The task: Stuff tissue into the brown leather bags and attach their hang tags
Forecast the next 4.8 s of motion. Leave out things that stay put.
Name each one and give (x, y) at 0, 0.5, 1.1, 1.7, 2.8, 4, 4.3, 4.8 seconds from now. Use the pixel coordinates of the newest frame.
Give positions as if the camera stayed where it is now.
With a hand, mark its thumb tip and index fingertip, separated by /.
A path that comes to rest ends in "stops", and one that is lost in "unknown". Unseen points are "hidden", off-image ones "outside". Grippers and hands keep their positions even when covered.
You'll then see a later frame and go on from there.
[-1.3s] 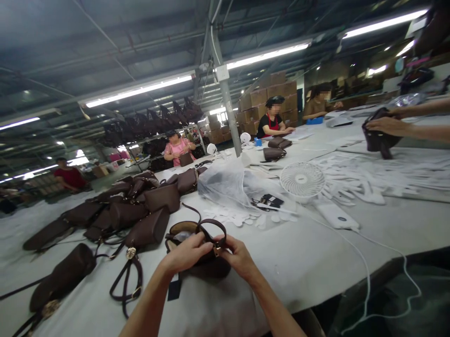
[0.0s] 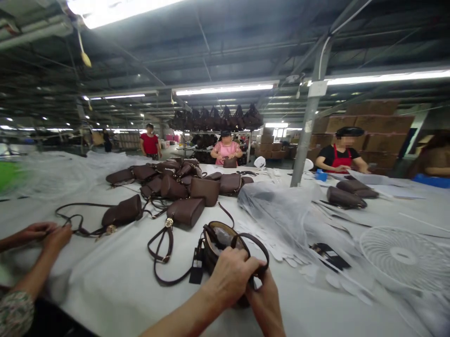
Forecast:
brown leather bag: (224, 257) (238, 281) (250, 285) (238, 287) (272, 290) (277, 290) (272, 288) (282, 280)
left hand: (256, 270)/(260, 267) (227, 237)/(229, 244) (233, 259)/(235, 259) (223, 269)/(235, 256) (268, 291)/(269, 273) (268, 290)/(267, 264) (274, 289)/(269, 264) (267, 279)/(272, 259)
right hand: (242, 275)/(248, 265) (249, 276)/(257, 278) (278, 275)/(266, 247) (242, 256)/(240, 261) (276, 275)/(270, 267) (273, 280)/(264, 272) (270, 275)/(260, 267) (304, 276)/(311, 278)

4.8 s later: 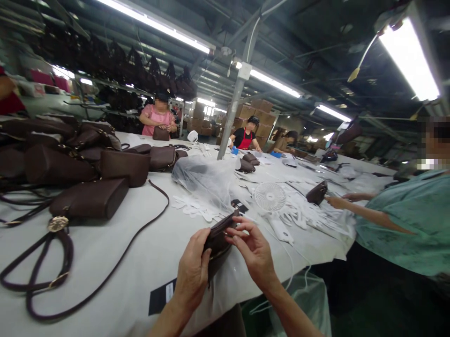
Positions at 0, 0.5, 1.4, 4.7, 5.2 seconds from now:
left hand: (206, 249)/(209, 230) (208, 254)/(212, 244) (211, 256)/(214, 239) unknown
right hand: (236, 236)/(239, 235) (221, 233)/(220, 233) (220, 236)/(217, 238) (244, 206)/(239, 205) unknown

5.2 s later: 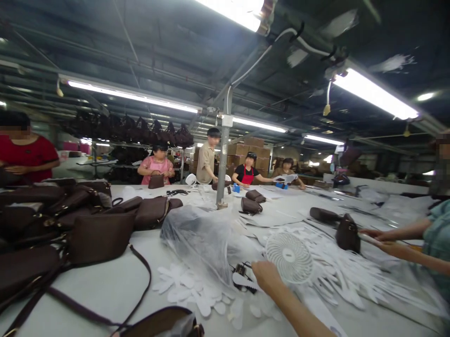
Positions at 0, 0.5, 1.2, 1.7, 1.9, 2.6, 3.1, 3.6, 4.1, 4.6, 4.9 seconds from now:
brown leather bag: (163, 327) (163, 327) (163, 327) (163, 327) outside outside outside outside outside outside outside
black hang tag: (250, 284) (264, 311) hidden hidden hidden outside outside outside outside outside outside

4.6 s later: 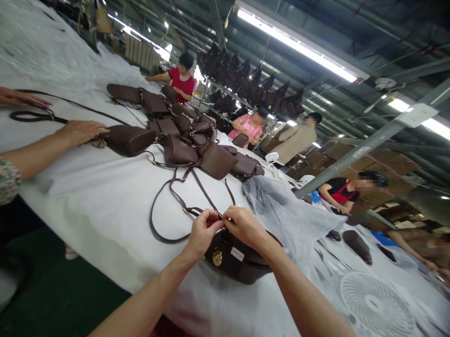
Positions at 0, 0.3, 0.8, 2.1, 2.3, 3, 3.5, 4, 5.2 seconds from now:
black hang tag: (235, 258) (235, 257) (235, 252) (230, 255) (231, 263) (234, 211) (214, 208) (204, 216) outside
left hand: (224, 222)/(219, 220) (223, 220)/(220, 222) (221, 222)/(219, 220) (217, 222)/(212, 221) (218, 223)/(212, 221) (219, 219)/(219, 220) (206, 209)/(206, 208) (208, 211)/(208, 215) (204, 205)/(205, 203)
right hand: (225, 220)/(222, 225) (226, 220)/(222, 225) (224, 221)/(219, 225) (232, 228)/(221, 220) (236, 260)/(220, 244) (226, 207)/(224, 213) (220, 212)/(217, 214) (208, 216)/(207, 219) (242, 248)/(237, 234)

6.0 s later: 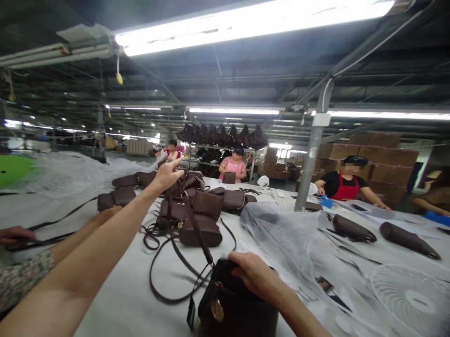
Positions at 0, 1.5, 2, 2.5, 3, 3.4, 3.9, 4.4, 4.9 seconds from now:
brown leather bag: (238, 304) (242, 303) (244, 290) (242, 291) (243, 289) (241, 290) (244, 287) (244, 291) (241, 277)
left hand: (187, 173)/(189, 162) (241, 184)/(240, 189) (241, 207)/(238, 205) (210, 208)/(206, 203) (203, 200)/(201, 202) (243, 228)/(243, 216) (223, 203)/(226, 207) (224, 203)/(218, 206) (256, 230)/(253, 229)
right hand: (238, 270)/(233, 270) (358, 270)/(339, 237) (282, 177)/(292, 189) (325, 258)/(336, 265) (277, 236)/(272, 245) (238, 220)/(242, 222) (260, 219)/(253, 217) (249, 233)/(245, 226) (257, 229)/(263, 236)

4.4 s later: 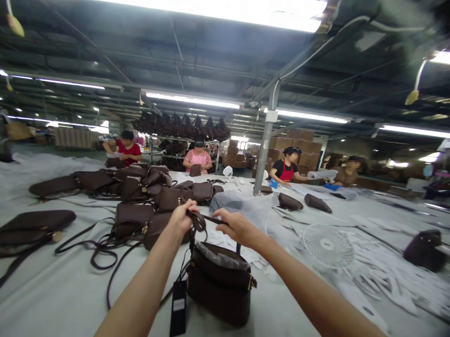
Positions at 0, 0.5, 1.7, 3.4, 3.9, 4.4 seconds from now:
brown leather bag: (219, 284) (215, 271) (219, 265) (227, 265) (218, 252) (227, 279)
white paper strip: hidden hidden (270, 252) hidden hidden (259, 266)
left hand: (194, 201)/(188, 204) (227, 223)/(224, 221) (217, 230)/(209, 230) (210, 235)/(202, 240) (201, 237)/(198, 242) (207, 239)/(201, 243)
right hand: (220, 226)/(216, 220) (227, 221)/(232, 226) (265, 248)/(267, 255) unknown

